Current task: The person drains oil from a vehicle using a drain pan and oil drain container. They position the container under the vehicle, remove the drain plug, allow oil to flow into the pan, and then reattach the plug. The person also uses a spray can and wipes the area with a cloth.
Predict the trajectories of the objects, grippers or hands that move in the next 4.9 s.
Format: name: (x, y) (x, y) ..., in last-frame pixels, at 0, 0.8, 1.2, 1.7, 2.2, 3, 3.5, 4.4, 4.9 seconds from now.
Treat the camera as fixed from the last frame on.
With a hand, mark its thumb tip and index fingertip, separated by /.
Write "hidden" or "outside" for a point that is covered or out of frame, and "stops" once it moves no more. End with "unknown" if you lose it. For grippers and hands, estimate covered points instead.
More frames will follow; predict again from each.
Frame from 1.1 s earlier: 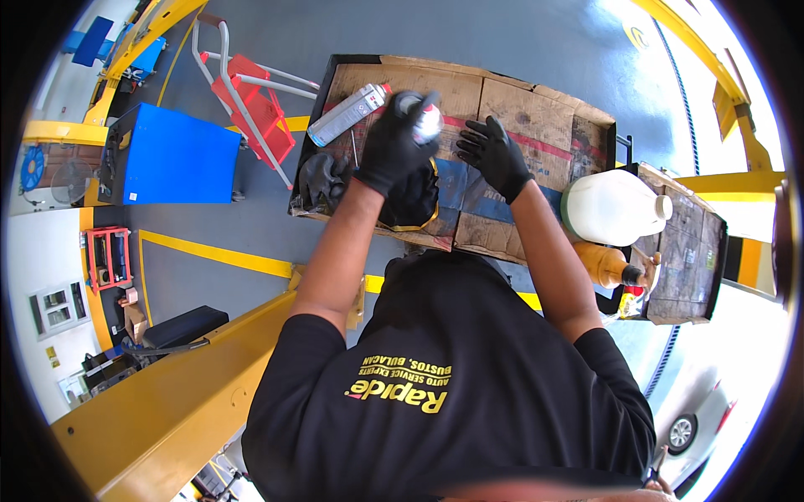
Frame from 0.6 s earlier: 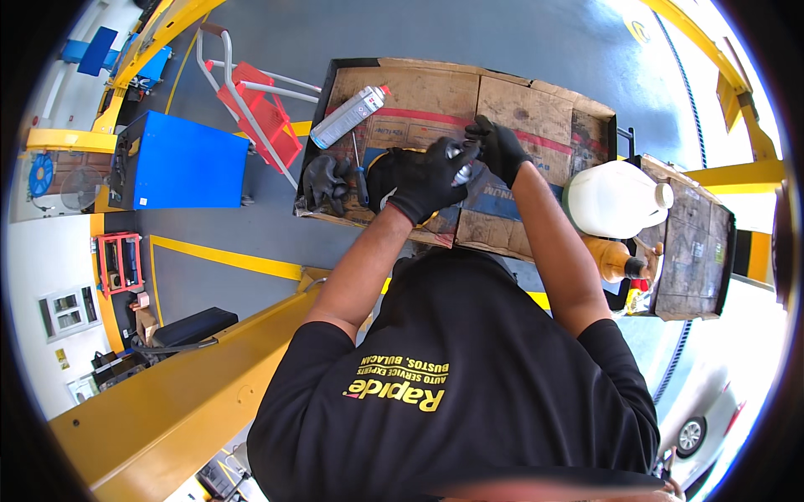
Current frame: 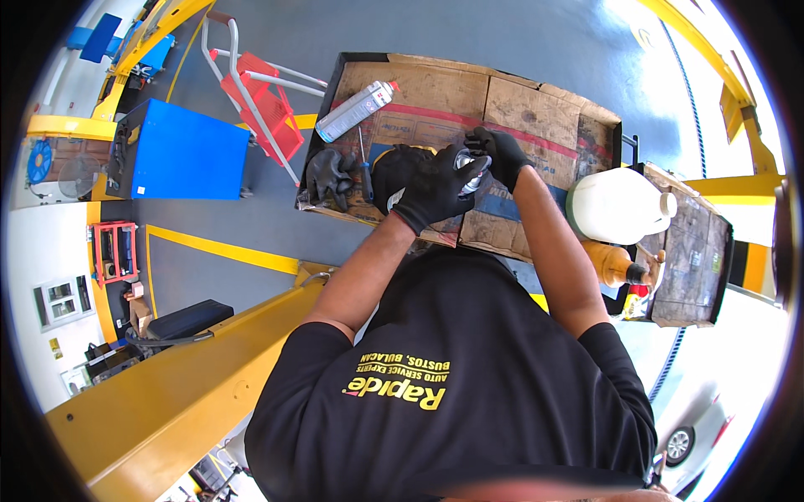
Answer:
Würth spray can with red nozzle: (435, 186) (408, 177) (409, 184) (414, 181) (368, 161) (323, 259) (384, 379) (342, 501) outside
black and yellow cloth: (397, 173) (397, 173) (397, 173) (397, 173) (397, 173) (398, 228) (359, 496) outside outside
left hand: (475, 189)/(483, 153) (453, 189)/(466, 157) (451, 197)/(465, 169) (455, 189)/(465, 153) (394, 172)/(379, 133) (341, 249)/(303, 230) (348, 368)/(325, 381) (353, 485)/(345, 485) outside
right hand: (473, 135)/(466, 135) (471, 131)/(460, 140) (468, 128)/(460, 138) (461, 126)/(454, 134) (455, 157)/(458, 146) (456, 150)/(453, 149) (377, 377)/(344, 361) (343, 501)/(320, 498) outside

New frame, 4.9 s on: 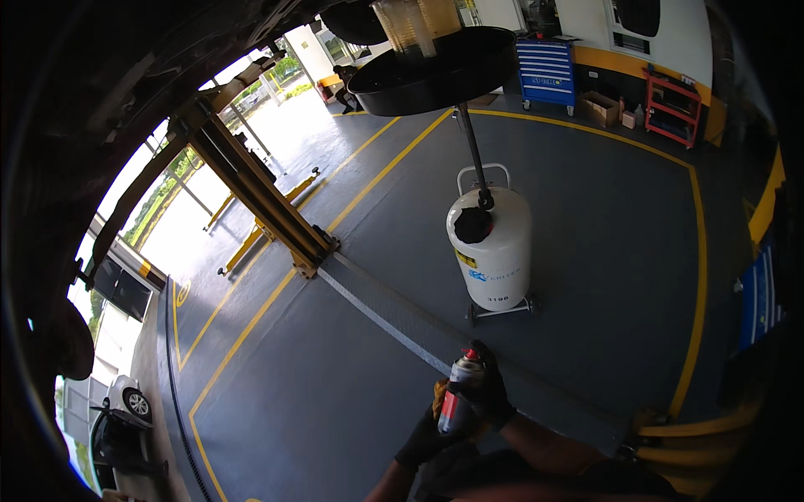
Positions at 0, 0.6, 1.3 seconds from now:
Würth spray can with red nozzle: (460, 392) (493, 209) (388, 96)
black and yellow cloth: (441, 399) (356, 253) (357, 281)
left hand: (468, 431)/(455, 390) (374, 292)/(381, 288) (359, 299)/(362, 302)
right hand: (448, 392)/(475, 343) (504, 200)/(543, 185) (359, 88)/(409, 63)

